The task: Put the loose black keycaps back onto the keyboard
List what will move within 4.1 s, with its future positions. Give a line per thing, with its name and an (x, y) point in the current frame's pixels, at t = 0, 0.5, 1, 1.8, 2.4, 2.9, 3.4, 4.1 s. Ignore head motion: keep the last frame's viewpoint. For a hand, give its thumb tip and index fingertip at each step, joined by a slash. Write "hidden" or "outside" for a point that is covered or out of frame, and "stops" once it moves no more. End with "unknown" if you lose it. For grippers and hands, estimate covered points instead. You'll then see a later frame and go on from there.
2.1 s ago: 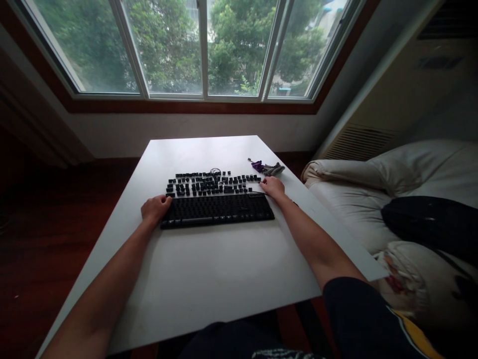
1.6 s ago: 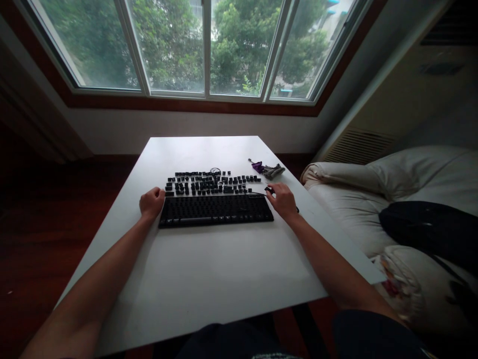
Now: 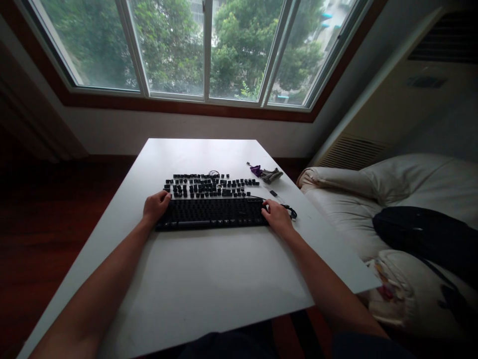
right hand: (265, 209)/(264, 206) (264, 210)/(265, 207) (265, 212)/(264, 208) (267, 210)/(265, 206) (269, 205)/(268, 204) (270, 200)/(269, 208) (270, 212)/(268, 210) (272, 213)/(268, 209)

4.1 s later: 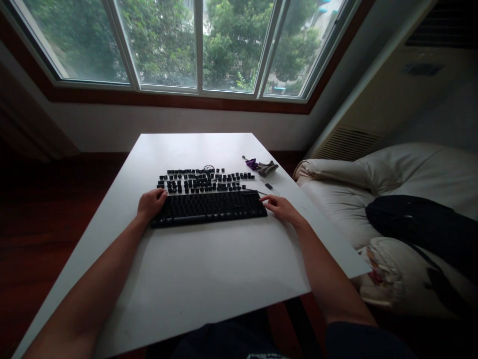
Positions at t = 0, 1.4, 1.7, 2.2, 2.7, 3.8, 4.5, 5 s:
small black keycap: (243, 186) (243, 186) (243, 186) (243, 186) (243, 186) (253, 190) (258, 205) (259, 201)
right hand: (265, 205)/(261, 201) (271, 204)/(265, 203) (268, 203)/(262, 202) (267, 203)/(262, 201) (254, 193)/(250, 192) (252, 189)/(251, 188) (259, 208)/(257, 207) (260, 199)/(262, 204)

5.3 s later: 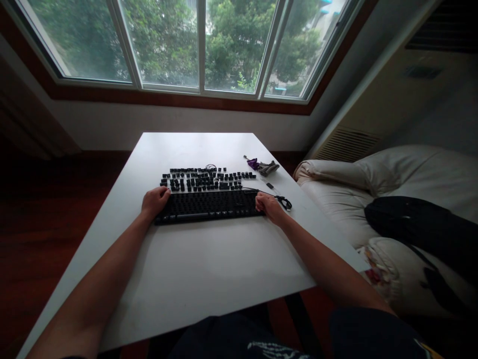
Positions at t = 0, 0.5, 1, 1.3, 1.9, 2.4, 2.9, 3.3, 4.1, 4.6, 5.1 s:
small black keycap: (240, 187) (240, 187) (239, 186) (240, 186) (260, 192) (257, 203) (257, 204) (255, 204) (255, 204) hidden hidden
right hand: (257, 196)/(264, 203) (244, 187)/(245, 187) (240, 187)/(241, 185) (241, 186)/(242, 186) (262, 194)/(259, 192) (259, 207)/(256, 205) (259, 207)/(257, 205) (258, 207)/(256, 206) (256, 196)/(262, 202) (258, 210)/(255, 207) (257, 212)/(255, 209)

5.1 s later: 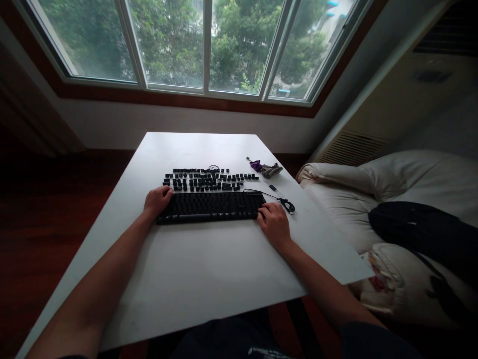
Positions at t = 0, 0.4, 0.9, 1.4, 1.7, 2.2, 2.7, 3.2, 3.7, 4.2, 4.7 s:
small black keycap: (238, 188) (238, 188) (238, 188) (238, 186) (242, 186) (253, 205) (252, 206) (252, 206) (252, 208) hidden hidden
right hand: (260, 214)/(258, 211) (253, 204)/(250, 202) (241, 188)/(238, 185) (239, 190)/(238, 188) (242, 187)/(241, 185) (256, 209)/(253, 209) (254, 210)/(252, 211) (255, 210)/(252, 209) (254, 211)/(253, 212) (256, 215)/(253, 207) (250, 204)/(246, 200)

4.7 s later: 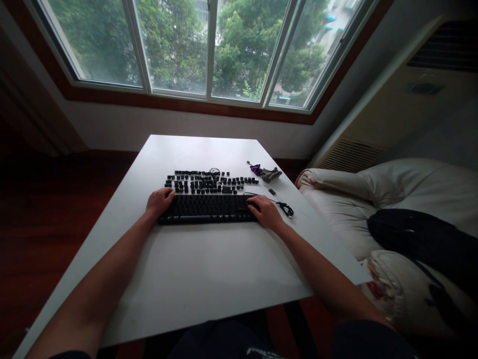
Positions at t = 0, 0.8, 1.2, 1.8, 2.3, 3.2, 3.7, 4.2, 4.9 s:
small black keycap: (235, 191) (235, 189) (238, 192) (243, 209) (241, 209) hidden hidden hidden hidden
right hand: (251, 206)/(247, 202) (237, 193)/(234, 192) (239, 194)/(236, 193) (246, 212)/(244, 212) (244, 213)/(245, 213) (242, 223)/(241, 206) (238, 219)/(237, 205) (228, 192)/(228, 190) (228, 191)/(228, 188)

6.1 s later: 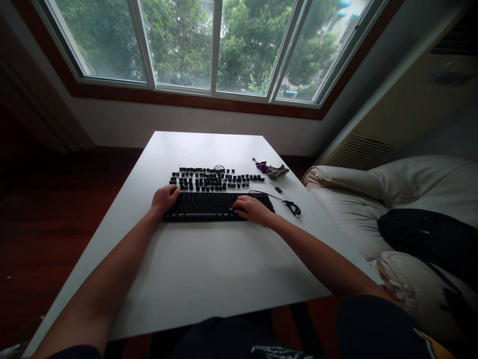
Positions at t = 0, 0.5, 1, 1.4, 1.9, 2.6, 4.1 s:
right hand: (236, 211)/(234, 210) (236, 211)/(234, 210) (236, 215)/(234, 195) (234, 224)/(230, 209) (241, 217)/(233, 211) (247, 211)/(243, 211) (251, 212)/(249, 214)

